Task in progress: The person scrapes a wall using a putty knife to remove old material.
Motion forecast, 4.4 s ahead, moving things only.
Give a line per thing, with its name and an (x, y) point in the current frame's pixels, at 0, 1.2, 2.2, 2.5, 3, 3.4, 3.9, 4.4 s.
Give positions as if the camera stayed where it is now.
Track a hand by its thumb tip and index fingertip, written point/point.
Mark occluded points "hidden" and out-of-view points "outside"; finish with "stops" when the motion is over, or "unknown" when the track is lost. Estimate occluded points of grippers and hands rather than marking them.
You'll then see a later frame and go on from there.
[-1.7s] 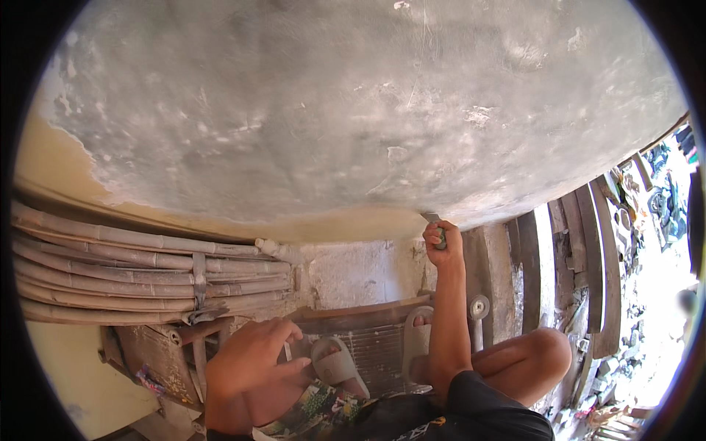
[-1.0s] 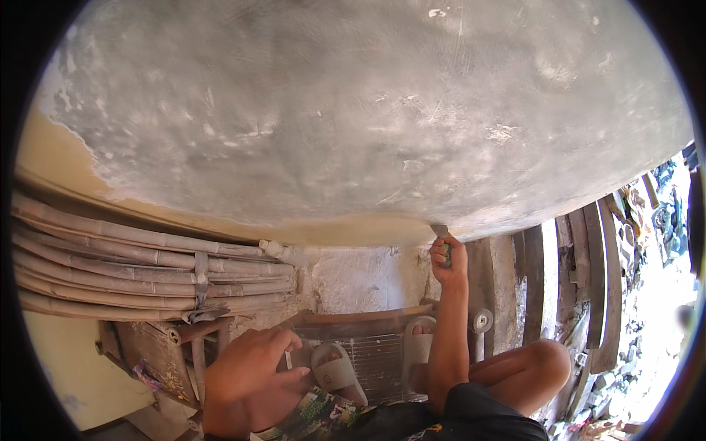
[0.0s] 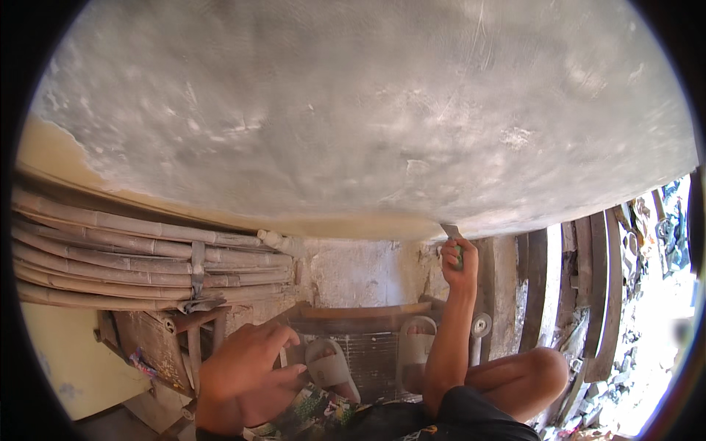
putty knife with green handle: (456, 243) (463, 243) (459, 243) (469, 240) (472, 241) (476, 239) (469, 237) (479, 239)
right hand: (458, 236)/(456, 239) (464, 236)/(463, 238) (462, 235)/(463, 240) (468, 236)/(467, 239) (476, 235)/(474, 237) stops

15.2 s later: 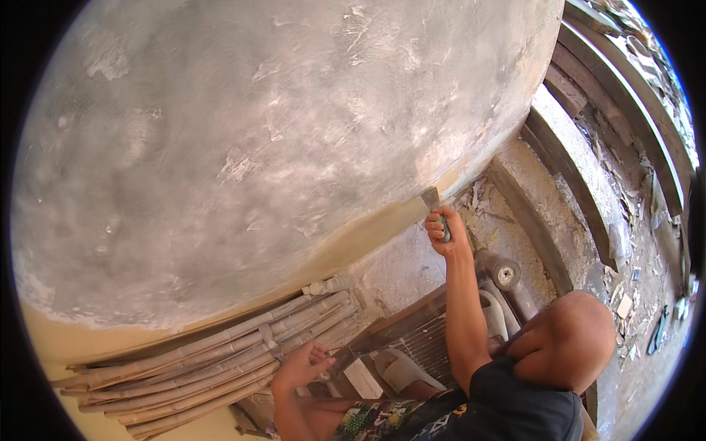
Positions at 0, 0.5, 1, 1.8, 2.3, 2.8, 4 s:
putty knife with green handle: (437, 212) (445, 233) (438, 201) (467, 194) (463, 193) (460, 189) (465, 185)
right hand: (434, 206)/(437, 211) (444, 226)/(444, 230) (437, 210)/(444, 198) (461, 194)/(459, 190) (463, 195)/(460, 190) (461, 196)/(458, 188) (466, 190)/(463, 178)

